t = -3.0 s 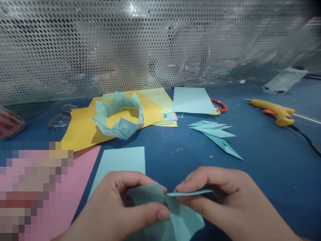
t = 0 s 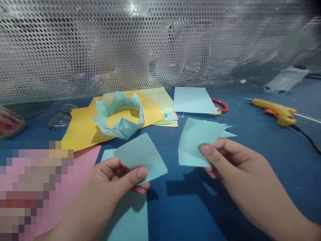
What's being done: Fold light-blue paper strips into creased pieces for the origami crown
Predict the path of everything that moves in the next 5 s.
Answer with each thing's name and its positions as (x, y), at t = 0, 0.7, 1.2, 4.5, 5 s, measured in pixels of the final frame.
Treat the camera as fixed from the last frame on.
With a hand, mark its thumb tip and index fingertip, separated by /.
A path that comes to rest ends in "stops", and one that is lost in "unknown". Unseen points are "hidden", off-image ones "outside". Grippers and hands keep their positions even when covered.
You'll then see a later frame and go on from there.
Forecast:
small light-blue paper pieces: (197, 142) (168, 181) (179, 163) (178, 159) (178, 159)
large light-blue paper strip: (130, 214) (130, 214) hidden (166, 198) (174, 215)
left hand: (154, 168)/(135, 186) (185, 215)/(165, 206) unknown
right hand: (194, 145)/(205, 165) (177, 178)/(176, 190) (185, 159)/(183, 156) (167, 205)/(185, 199) (174, 216)/(165, 190)

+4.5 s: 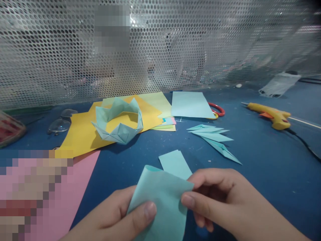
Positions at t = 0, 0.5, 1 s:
large light-blue paper strip: (161, 204) (169, 221) (177, 213)
right hand: (164, 211)/(182, 205) (171, 223)/(162, 196) (179, 170)/(184, 185)

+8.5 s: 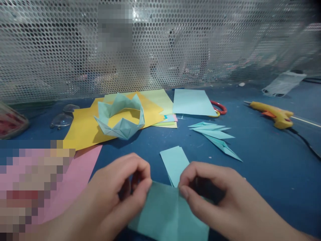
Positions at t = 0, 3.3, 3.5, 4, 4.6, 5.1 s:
large light-blue paper strip: (170, 214) (167, 214) (173, 207) (174, 200) (170, 173) (169, 168)
left hand: (146, 173)/(143, 195) (170, 191)/(159, 198) (168, 196)/(148, 205) (161, 197)/(146, 184) (152, 165)/(150, 162) (154, 163)/(147, 165)
right hand: (182, 187)/(184, 204) (165, 201)/(164, 193) (172, 185)/(182, 191) (179, 157)/(186, 158) (181, 154)/(199, 168) (178, 161)/(191, 168)

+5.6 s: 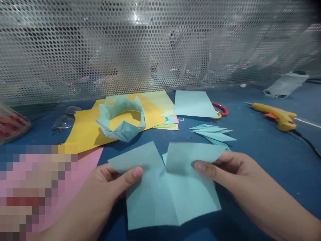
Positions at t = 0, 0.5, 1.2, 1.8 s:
large light-blue paper strip: (171, 186) (170, 177) (164, 165) (171, 167)
left hand: (158, 164)/(152, 158) (159, 183)/(150, 164) (154, 167)/(147, 167) (153, 173)/(146, 158)
right hand: (183, 170)/(201, 176) (180, 168)/(194, 173) (177, 162)/(176, 150) (182, 175)/(188, 171)

